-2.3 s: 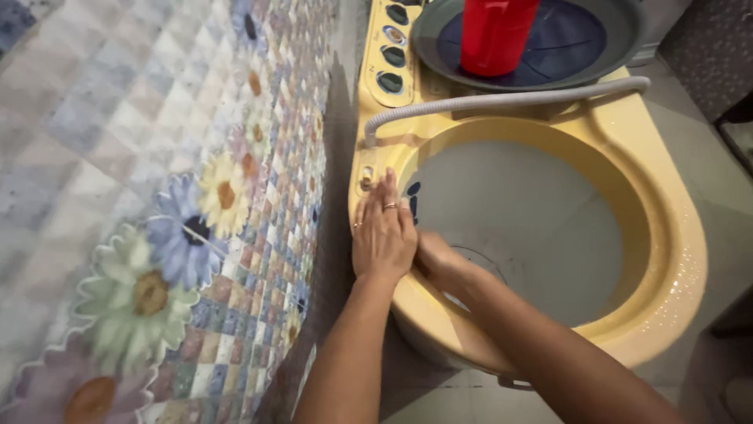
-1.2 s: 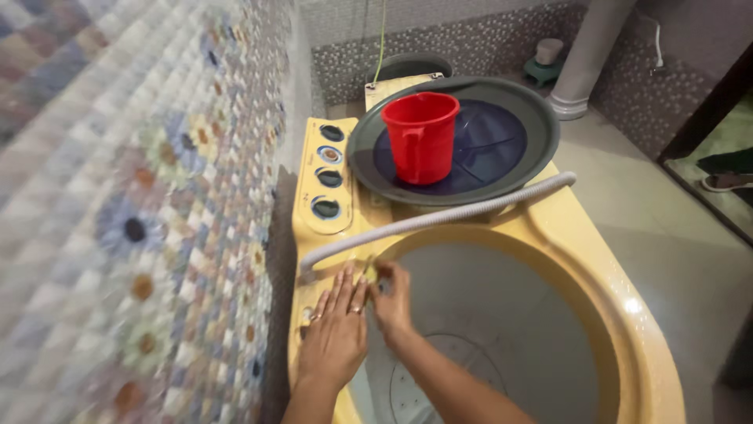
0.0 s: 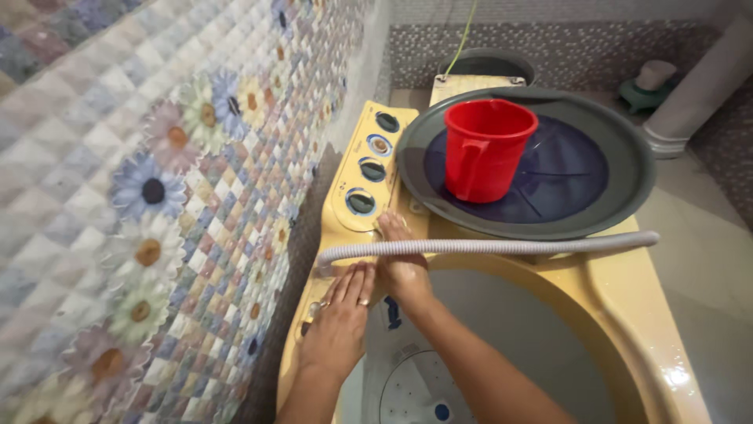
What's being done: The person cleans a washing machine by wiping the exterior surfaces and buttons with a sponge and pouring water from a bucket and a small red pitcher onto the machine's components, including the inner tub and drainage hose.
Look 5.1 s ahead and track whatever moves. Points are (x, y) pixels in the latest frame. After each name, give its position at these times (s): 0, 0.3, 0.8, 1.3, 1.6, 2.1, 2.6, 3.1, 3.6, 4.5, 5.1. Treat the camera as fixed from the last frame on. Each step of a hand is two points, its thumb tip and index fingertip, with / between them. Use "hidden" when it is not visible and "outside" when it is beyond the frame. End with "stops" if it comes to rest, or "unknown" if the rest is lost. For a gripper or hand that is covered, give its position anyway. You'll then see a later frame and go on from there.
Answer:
yellow sponge: hidden hidden hidden hidden hidden hidden (379, 277) (376, 299) (383, 302) (382, 296) (386, 287)
left hand: (352, 318)/(367, 266) (356, 306)/(360, 262) (359, 306)/(362, 261) (358, 306)/(352, 261) (361, 306)/(357, 265) (361, 301)/(362, 261) (369, 296)/(361, 262) (369, 306)/(362, 261) stops
right hand: (382, 255)/(383, 222) (388, 256)/(383, 229) (397, 266)/(395, 249) (359, 258)/(350, 234) (370, 264)/(367, 238) (403, 274)/(403, 268) (357, 317)/(382, 280) (358, 331)/(364, 311) (370, 317)/(368, 322) (371, 306)/(376, 307) (387, 292)/(401, 285)

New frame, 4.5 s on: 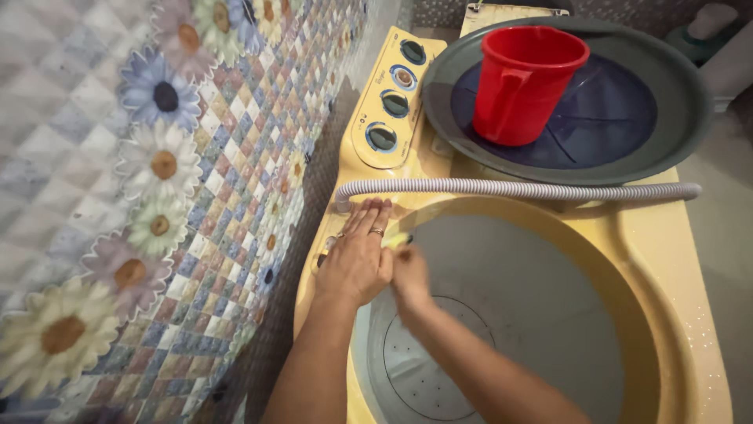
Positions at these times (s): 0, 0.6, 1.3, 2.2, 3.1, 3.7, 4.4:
yellow sponge: (397, 240) (403, 231) (388, 398) hidden hidden hidden hidden
left hand: (382, 246)/(382, 200) (386, 248)/(384, 203) (370, 280)/(382, 239) (409, 391)/(388, 373) (515, 368)/(507, 378) (546, 340)/(532, 365) (460, 254)/(458, 245)
right hand: (386, 249)/(390, 251) (403, 236)/(418, 230) (388, 382)/(387, 378) outside (631, 406)/(629, 397) (621, 367)/(623, 352) (511, 234)/(484, 217)

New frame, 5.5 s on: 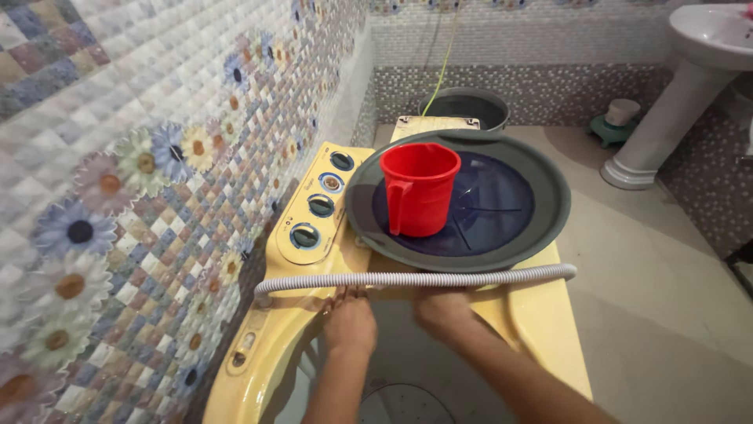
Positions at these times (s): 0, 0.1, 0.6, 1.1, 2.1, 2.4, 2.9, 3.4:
yellow sponge: hidden hidden hidden (531, 337) (585, 347) outside (584, 367) (561, 347)
left hand: (359, 303)/(357, 285) (360, 301)/(358, 285) (366, 307)/(365, 282) (473, 327)/(487, 293) (491, 323)/(486, 282) (516, 325)/(495, 291) (542, 337)/(497, 291) (521, 347)/(493, 299)
right hand: (422, 301)/(427, 288) (439, 302)/(443, 290) (437, 302)/(430, 287) (528, 379)/(520, 339) (531, 362)/(595, 345) outside (537, 381)/(597, 368) (538, 374)/(550, 334)

